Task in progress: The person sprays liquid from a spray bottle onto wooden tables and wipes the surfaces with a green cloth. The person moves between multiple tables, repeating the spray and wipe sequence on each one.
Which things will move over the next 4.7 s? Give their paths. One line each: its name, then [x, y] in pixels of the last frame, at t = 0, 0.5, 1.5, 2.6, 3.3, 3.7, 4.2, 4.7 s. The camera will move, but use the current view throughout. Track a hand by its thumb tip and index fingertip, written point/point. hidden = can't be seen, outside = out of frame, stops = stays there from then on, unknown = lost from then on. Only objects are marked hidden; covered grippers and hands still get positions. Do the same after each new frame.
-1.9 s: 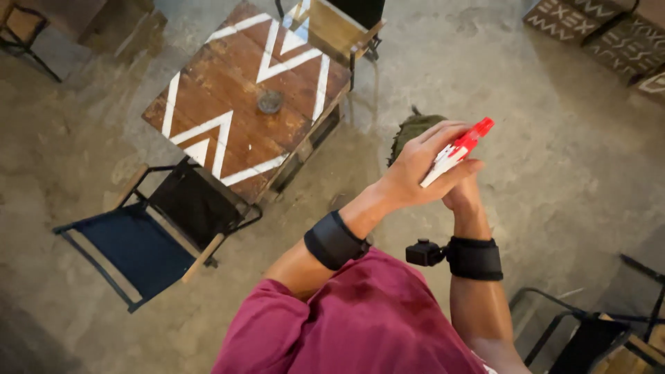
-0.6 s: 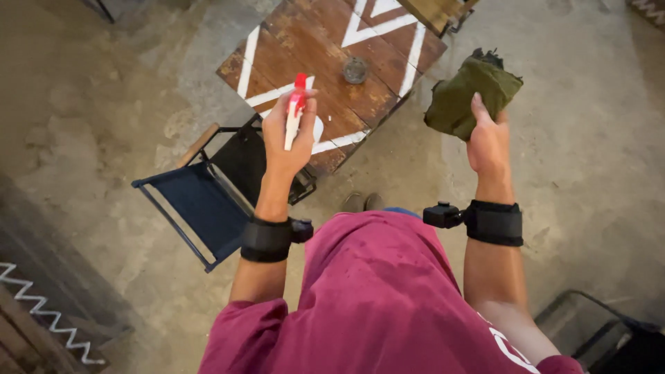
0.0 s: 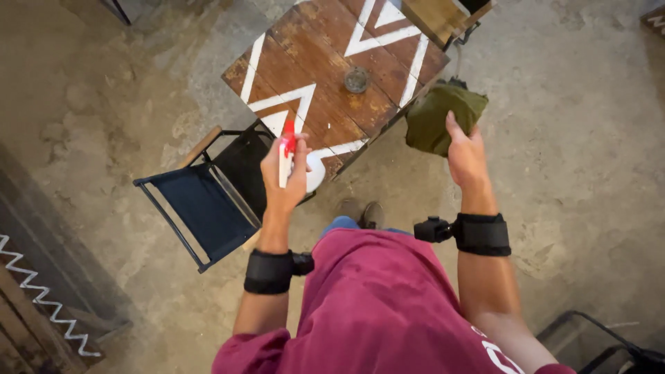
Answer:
white spray bottle with red nozzle: [292, 158] [266, 167] [285, 136] [286, 89] [272, 81] [255, 82] [250, 80] [242, 85]
green cloth: [444, 117] [405, 116] [339, 123] [335, 103] [339, 106] [334, 105] [293, 34] [270, 52]
left hand: [303, 143]/[303, 137] [273, 151]/[273, 147] [293, 126]/[291, 125] [289, 77]/[290, 87] [276, 69]/[276, 78] [258, 70]/[252, 72] [254, 70]/[250, 71] [246, 74]/[244, 76]
right hand: [452, 114]/[452, 103] [411, 113]/[410, 102] [339, 123]/[336, 121] [340, 111]/[346, 99] [346, 114]/[351, 108] [336, 109]/[340, 107] [292, 42]/[295, 38] [261, 70]/[256, 49]

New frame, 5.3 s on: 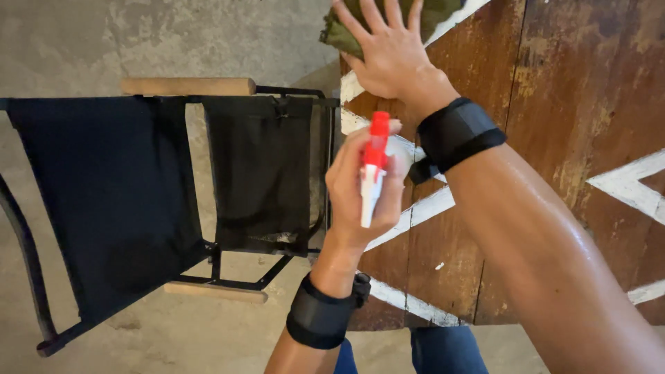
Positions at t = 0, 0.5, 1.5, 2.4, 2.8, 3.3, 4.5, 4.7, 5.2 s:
white spray bottle with red nozzle: [374, 171] [373, 132] [383, 145] [363, 184] [441, 149] [427, 172] [358, 236] [388, 224] [404, 234]
green cloth: [387, 16] [433, 18] [529, 18] [385, 60] [510, 37] [572, 40] [382, 115] [440, 107] [552, 109]
left hand: [393, 156]/[385, 131] [391, 118]/[385, 91] [404, 130]/[398, 106] [385, 168]/[377, 144] [468, 132]/[461, 110] [450, 154]/[446, 135] [376, 221]/[373, 200] [407, 211]/[404, 187] [422, 219]/[421, 196]
right hand: [346, 56]/outside [397, 58]/[392, 1] [471, 31]/outside [354, 122]/[346, 67] [461, 71]/[474, 24] [523, 66]/[546, 26] [357, 168]/[353, 123] [411, 145]/[412, 107] [507, 127]/[530, 97]

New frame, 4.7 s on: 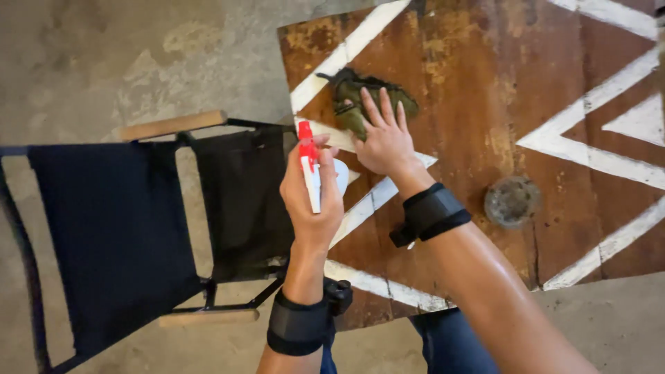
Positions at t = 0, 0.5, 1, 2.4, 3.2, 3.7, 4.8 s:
white spray bottle with red nozzle: [315, 169] [329, 174] [282, 216] [377, 278] [312, 299] [345, 303] [344, 350]
green cloth: [369, 102] [460, 89] [365, 118] [464, 128] [352, 168] [374, 194] [415, 190]
left hand: [325, 154]/[322, 138] [338, 157]/[336, 143] [291, 199]/[287, 182] [386, 260]/[380, 240] [322, 285]/[318, 264] [356, 289]/[349, 270] [354, 336]/[347, 312]
right hand: [354, 137]/[348, 106] [430, 110]/[443, 85] [329, 154]/[331, 119] [430, 152]/[444, 125] [327, 209]/[317, 175] [366, 227]/[358, 204] [380, 220]/[386, 186]

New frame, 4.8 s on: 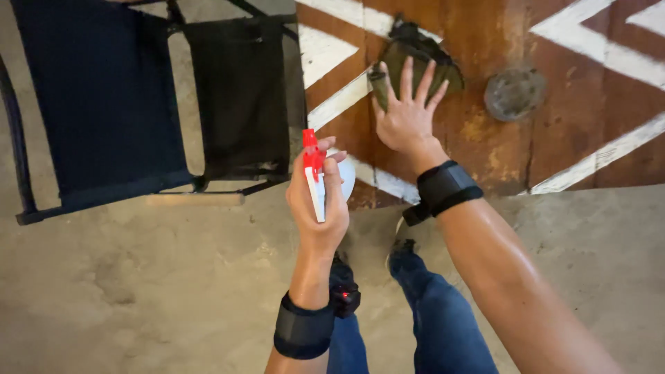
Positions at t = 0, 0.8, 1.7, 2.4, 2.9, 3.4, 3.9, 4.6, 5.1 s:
white spray bottle with red nozzle: [319, 177] [311, 212] [377, 241] [305, 248] [329, 258] [386, 258] [320, 269] [309, 327] [558, 370]
green cloth: [415, 66] [356, 123] [446, 105] [354, 136] [382, 148] [492, 141] [429, 164] [334, 209] [563, 294]
left hand: [331, 159]/[327, 142] [321, 198]/[318, 179] [389, 228]/[382, 208] [313, 233]/[310, 216] [340, 245]/[333, 224] [398, 246]/[393, 227] [330, 259]/[324, 237] [321, 314]/[318, 291] [587, 371]/[586, 355]
right hand: [374, 101]/[385, 62] [346, 160]/[339, 123] [437, 134]/[441, 111] [332, 179]/[318, 142] [381, 189]/[372, 155] [466, 170]/[478, 139] [390, 191]/[402, 161] [352, 216]/[344, 208] [542, 294]/[514, 266]

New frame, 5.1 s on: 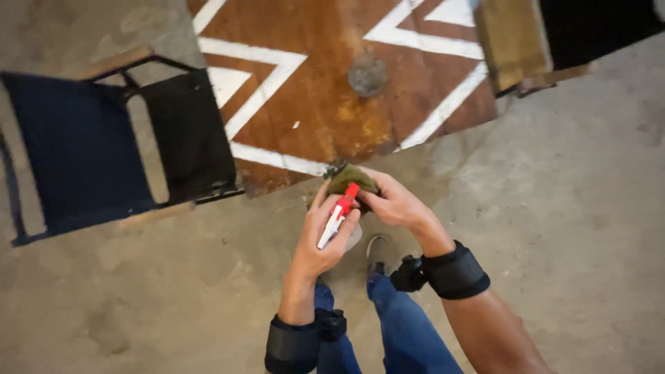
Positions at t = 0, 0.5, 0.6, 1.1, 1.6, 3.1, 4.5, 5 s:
white spray bottle with red nozzle: [340, 218] [357, 150] [350, 140] [342, 103] [332, 81] [424, 15] [411, 5] [404, 33]
green cloth: [351, 181] [351, 126] [347, 109] [338, 75] [325, 51] outside [446, 45] [439, 46]
round glass ashtray: [367, 76] [367, 76] [367, 76] [368, 77] [345, 54] [324, 43] stops
left hand: [356, 214]/[355, 206] [371, 142]/[366, 133] [363, 129]/[357, 121] [350, 90]/[346, 87] [339, 66]/[335, 64] outside/[432, 2] outside [415, 14]/[404, 32]
right hand: [354, 191]/[339, 180] [383, 127]/[387, 124] [384, 116]/[379, 124] [377, 89]/[393, 86] [358, 63]/[368, 55] outside [419, 72]/[433, 41] [418, 71]/[433, 38]

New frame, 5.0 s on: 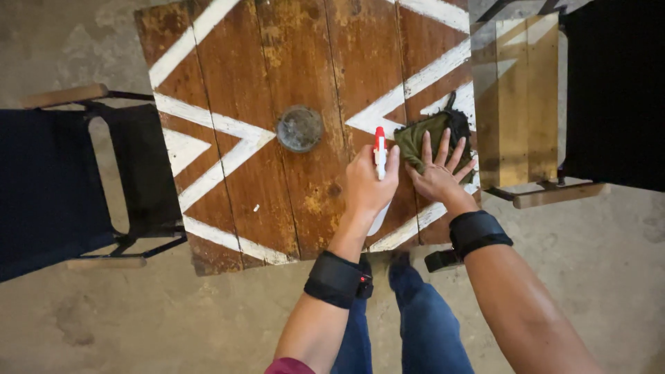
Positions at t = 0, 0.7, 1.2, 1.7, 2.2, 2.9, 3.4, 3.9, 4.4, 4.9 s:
white spray bottle with red nozzle: [380, 164] [371, 166] [317, 116] [251, 44] [281, 35] [324, 25] [265, 49] [242, 69] [292, 65] [322, 90]
green cloth: [434, 143] [433, 135] [389, 51] [320, 6] outside outside outside outside outside outside
left hand: [396, 149]/[382, 159] [386, 152]/[380, 151] [325, 98]/[327, 100] [257, 23]/[257, 23] [288, 15]/[288, 16] [332, 4]/[331, 7] [266, 26]/[268, 21] [244, 48]/[247, 42] [299, 45]/[301, 38] [330, 71]/[331, 66]
right hand: [405, 167]/[430, 131] [401, 151]/[425, 118] [359, 67]/[378, 32] [298, 36]/outside [305, 17]/outside outside outside [282, 22]/outside [336, 33]/outside [412, 24]/outside

